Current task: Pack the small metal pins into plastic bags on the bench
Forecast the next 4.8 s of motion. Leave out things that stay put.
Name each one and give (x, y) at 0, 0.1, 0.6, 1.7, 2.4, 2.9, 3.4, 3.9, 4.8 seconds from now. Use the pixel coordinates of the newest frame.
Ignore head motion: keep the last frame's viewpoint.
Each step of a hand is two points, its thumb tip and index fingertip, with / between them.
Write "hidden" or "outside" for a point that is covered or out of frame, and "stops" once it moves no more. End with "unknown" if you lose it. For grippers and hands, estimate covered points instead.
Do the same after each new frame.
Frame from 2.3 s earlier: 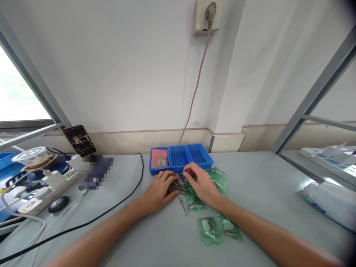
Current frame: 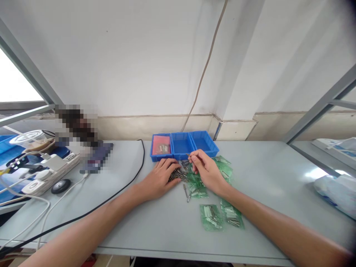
small metal pin: (190, 157) (190, 157) (189, 160) (187, 162) (185, 163) (189, 163) (190, 157) stops
right hand: (192, 155)/(190, 160) (193, 155)/(190, 160) (190, 158)/(191, 160) (188, 162)/(184, 159) (188, 164)/(186, 167) (189, 162)/(192, 165) (193, 156)/(189, 160) stops

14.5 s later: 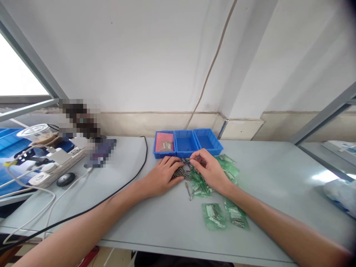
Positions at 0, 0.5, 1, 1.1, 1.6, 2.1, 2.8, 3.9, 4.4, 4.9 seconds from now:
small metal pin: (190, 159) (192, 156) (192, 157) (192, 157) (192, 157) (191, 157) (189, 158) (193, 155) (195, 154) (195, 153)

